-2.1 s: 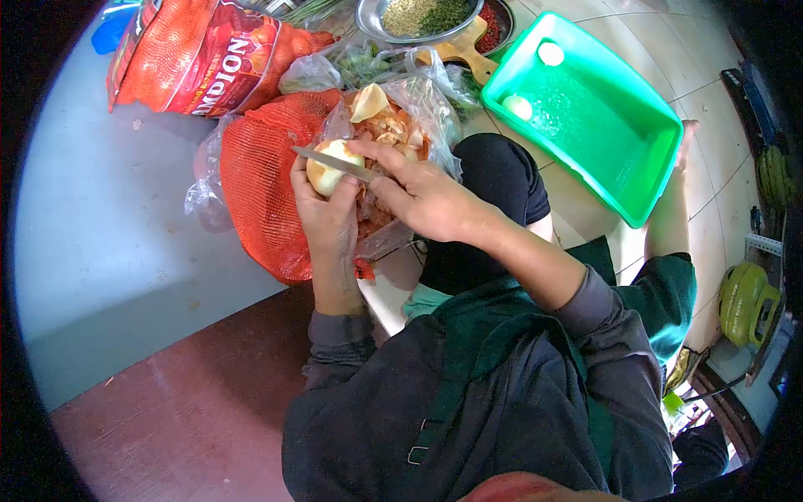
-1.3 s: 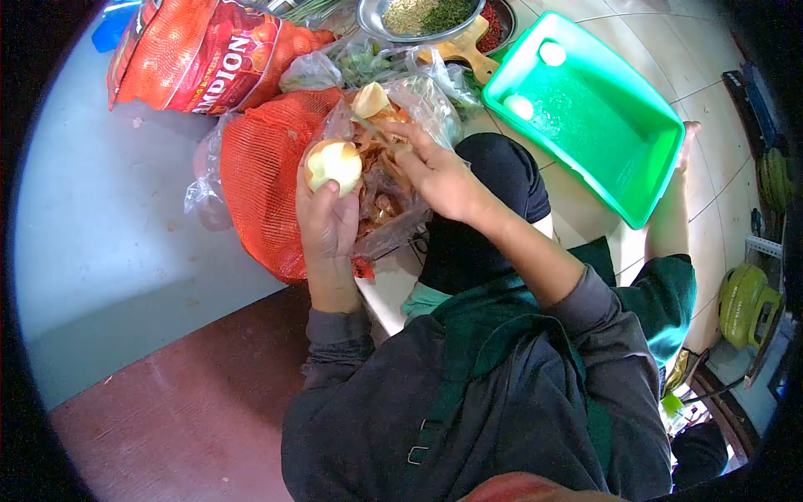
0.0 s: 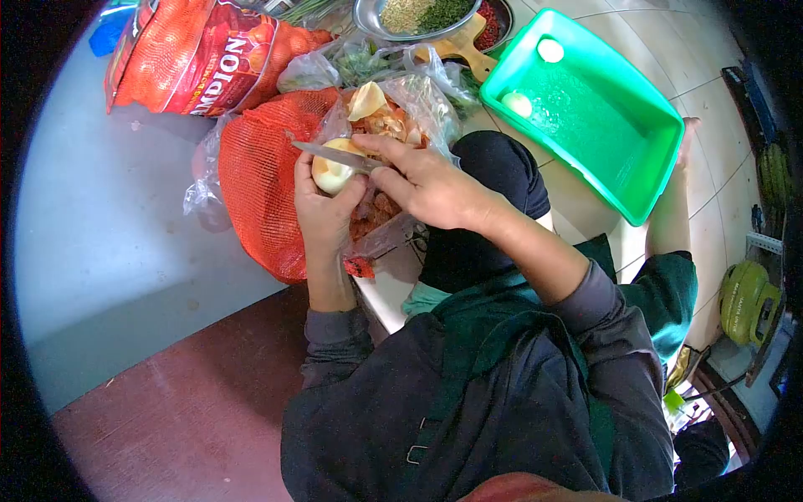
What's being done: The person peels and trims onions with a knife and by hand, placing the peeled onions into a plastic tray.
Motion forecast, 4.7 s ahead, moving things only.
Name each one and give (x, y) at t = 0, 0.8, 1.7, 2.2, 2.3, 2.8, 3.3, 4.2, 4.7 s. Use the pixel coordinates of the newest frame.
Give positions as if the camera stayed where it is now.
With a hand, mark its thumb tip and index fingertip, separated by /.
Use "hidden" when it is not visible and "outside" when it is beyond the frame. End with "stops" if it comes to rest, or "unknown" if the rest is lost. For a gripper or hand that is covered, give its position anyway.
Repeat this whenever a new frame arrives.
small knife with green handle: (344, 157) (353, 165) (350, 168) (346, 171) (345, 160) (353, 149) (377, 134) (364, 142) (376, 135)
pale, mostly peeled onion: (338, 167) (345, 170) (346, 171) (351, 178) (354, 178) (353, 180) (329, 172) (348, 170) (331, 166)
left hand: (361, 172)/(327, 142) (369, 174)/(337, 146) (376, 181)/(336, 147) (376, 188)/(345, 150) (378, 190)/(352, 155) (368, 193)/(338, 154) (305, 176)/(313, 144) (332, 168)/(326, 146) (307, 171)/(311, 142)
right hand: (379, 171)/(366, 139) (388, 174)/(370, 147) (381, 178)/(369, 145) (384, 184)/(368, 155) (383, 175)/(366, 147) (386, 165)/(368, 139) (404, 154)/(396, 131) (388, 159)/(373, 130) (402, 155)/(394, 130)

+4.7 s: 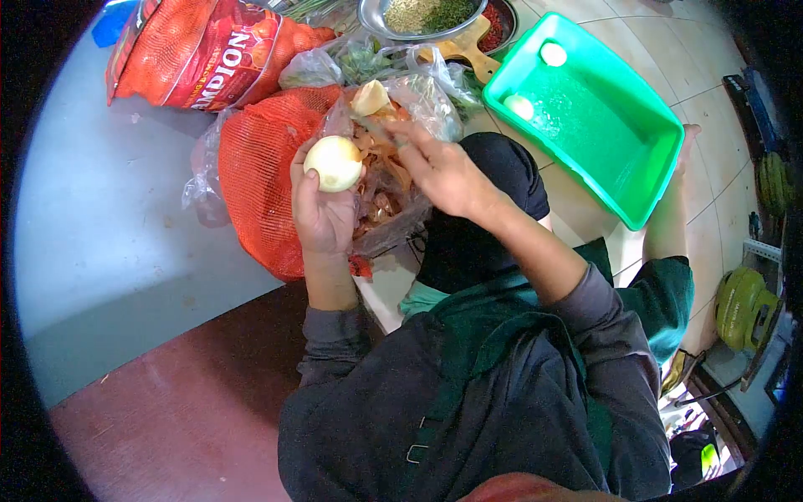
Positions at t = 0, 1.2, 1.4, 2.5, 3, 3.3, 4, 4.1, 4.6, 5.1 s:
small knife with green handle: (380, 133) (345, 145) (369, 139) (386, 130) (343, 164) (366, 153) (347, 166) (345, 160) (347, 172) (346, 161)
left hand: (310, 167)/(314, 139) (326, 167)/(328, 139) (322, 171)/(334, 139) (296, 171)/(320, 140) (313, 171)/(329, 141) (312, 171)/(330, 142) (300, 166)/(323, 141) (298, 167)/(319, 141) (306, 167)/(330, 141) (301, 165)/(332, 137)
right hand: (406, 154)/(398, 128) (386, 169)/(369, 140) (394, 154)/(376, 133) (402, 146)/(394, 124) (379, 176)/(365, 140) (387, 161)/(367, 139) (380, 186)/(358, 148) (383, 182)/(360, 149) (380, 185)/(363, 147) (386, 172)/(372, 139)

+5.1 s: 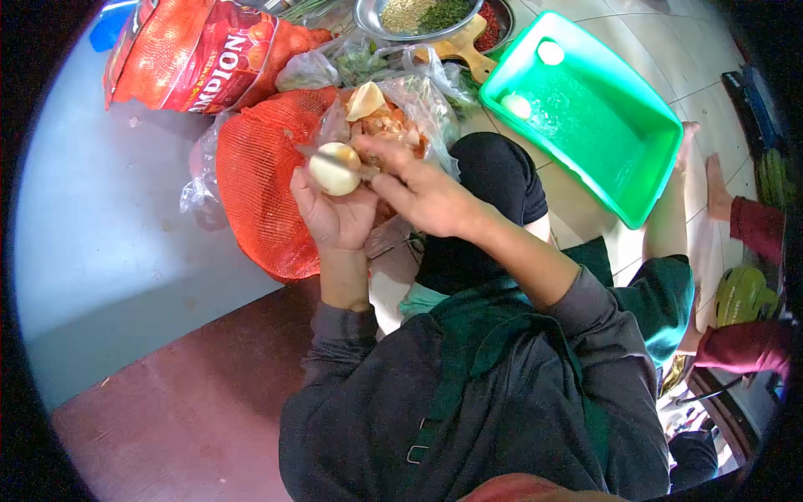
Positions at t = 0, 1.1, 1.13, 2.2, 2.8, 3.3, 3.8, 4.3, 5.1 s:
small knife with green handle: (341, 163) (341, 169) (341, 169) (344, 153) (324, 183) (338, 173) (345, 153) (344, 155) (377, 151)
pale, mostly peeled onion: (335, 168) (337, 168) (337, 169) (295, 183) (306, 165) (329, 164) (342, 164) (344, 168) (343, 171)
left hand: (296, 168)/(327, 140) (309, 166)/(331, 147) (307, 166)/(330, 146) (271, 185)/(294, 158) (274, 178)/(308, 145) (316, 174)/(317, 142) (331, 172)/(322, 145) (329, 172)/(326, 143) (310, 173)/(330, 145)
right hand: (381, 174)/(367, 141) (377, 184)/(359, 151) (377, 183)/(359, 151) (378, 172)/(366, 134) (363, 200)/(347, 160) (378, 194)/(361, 147) (381, 178)/(370, 139) (380, 171)/(368, 148) (399, 160)/(383, 129)

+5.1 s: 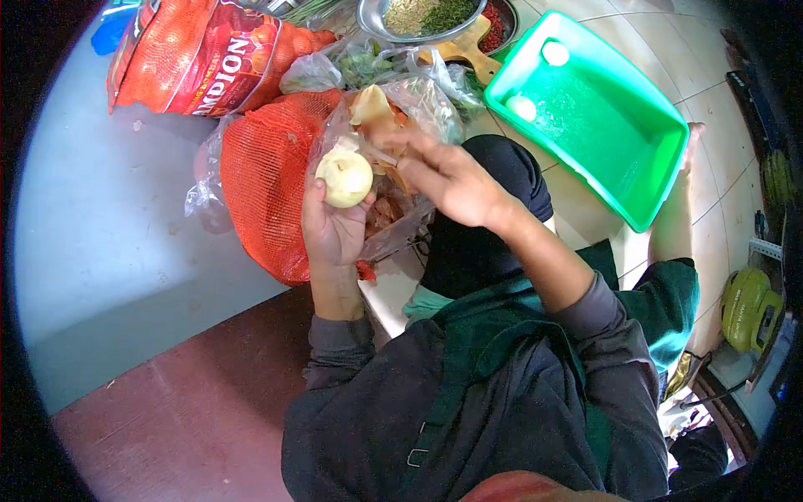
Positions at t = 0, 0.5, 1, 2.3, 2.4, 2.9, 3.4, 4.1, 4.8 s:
small knife with green handle: (380, 156) (349, 167) (375, 140) (400, 158) (423, 141) (628, 127) (676, 194) (701, 243) (700, 241)
pale, mostly peeled onion: (344, 178) (341, 186) (341, 192) (377, 181) (397, 175) (625, 142) stops
left hand: (313, 178)/(333, 149) (337, 183)/(339, 153) (330, 200)/(333, 154) (410, 200)/(337, 146) (431, 210)/(356, 140) (275, 186)/(266, 176) (269, 173)/(273, 163) (299, 181)/(304, 182) (291, 182)/(298, 185)
right hand: (402, 166)/(385, 134) (384, 182)/(365, 157) (391, 156)/(381, 133) (372, 200)/(384, 155) (386, 200)/(392, 156) (604, 134)/(613, 124) (702, 251)/(701, 246) (695, 257)/(691, 262) (692, 265)/(688, 268)

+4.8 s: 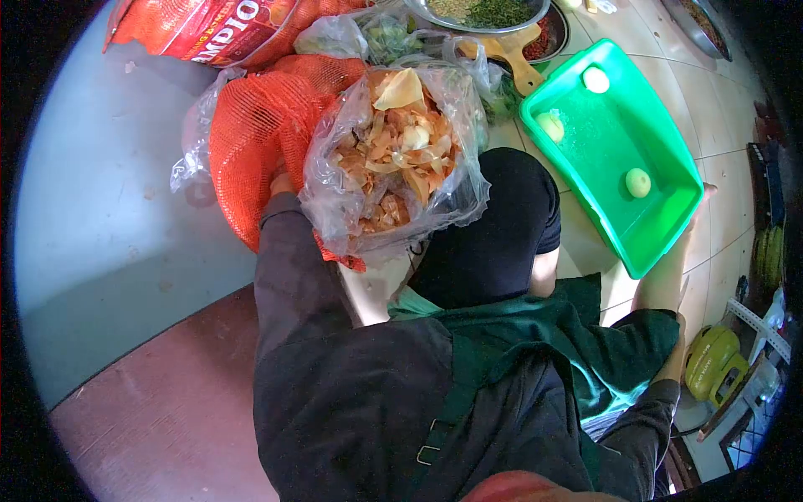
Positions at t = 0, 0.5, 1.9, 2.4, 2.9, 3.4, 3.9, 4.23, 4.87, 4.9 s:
small knife with green handle: (683, 291) hidden (490, 151) (405, 200) (403, 203) (385, 171) (390, 149) (380, 153) stops
brown-skinned onion: hidden hidden (347, 174) (368, 188) (377, 187) (367, 181) (371, 179) (359, 177) stops
left hand: (287, 152)/(292, 155) (281, 153)/(292, 151) (340, 162)/(344, 140) (366, 198)/(355, 131) (409, 209)/(374, 157) (399, 194)/(355, 152) (406, 188)/(358, 147) (392, 188)/(343, 147) stops
right hand: (669, 311)/(665, 312) (670, 301)/(666, 300) (482, 181)/(500, 135) (458, 240)/(450, 176) (441, 237)/(434, 172) (426, 206)/(417, 163) (402, 171)/(399, 146) (403, 185)/(396, 155) stops

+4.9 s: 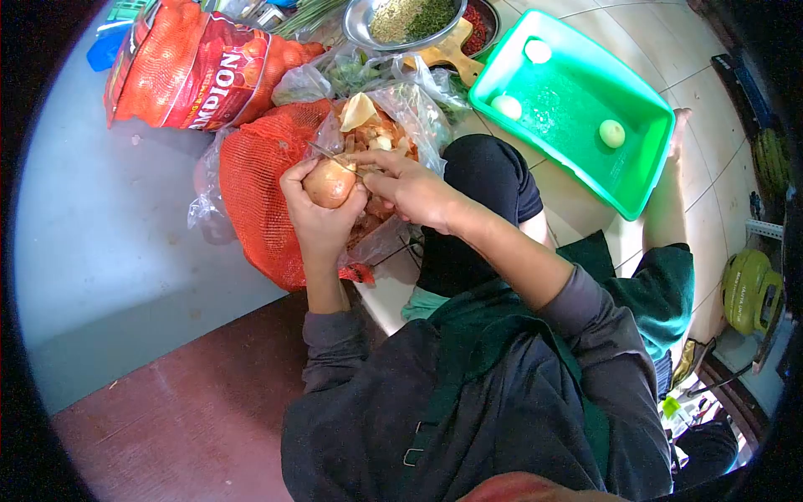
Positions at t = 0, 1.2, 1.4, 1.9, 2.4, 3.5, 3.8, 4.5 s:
small knife with green handle: (341, 162) (333, 170) (334, 168) (332, 152) (382, 140) (378, 133) (368, 140) (335, 161)
brown-skinned onion: (330, 182) (333, 175) (335, 176) (335, 179) (315, 177) (307, 187) (309, 175) (314, 175)
left hand: (360, 185)/(312, 163) (357, 179)/(328, 148) (362, 181)/(329, 151) (363, 184)/(321, 153) (333, 191)/(296, 153) (322, 192)/(291, 161) (308, 185)/(291, 154) (315, 180)/(293, 154)
right hand: (366, 175)/(355, 160) (371, 187)/(358, 154) (372, 182)/(354, 152) (367, 172)/(361, 152) (387, 151)/(385, 133) (392, 150)/(384, 140) (387, 160)/(382, 156) (363, 179)/(355, 159)

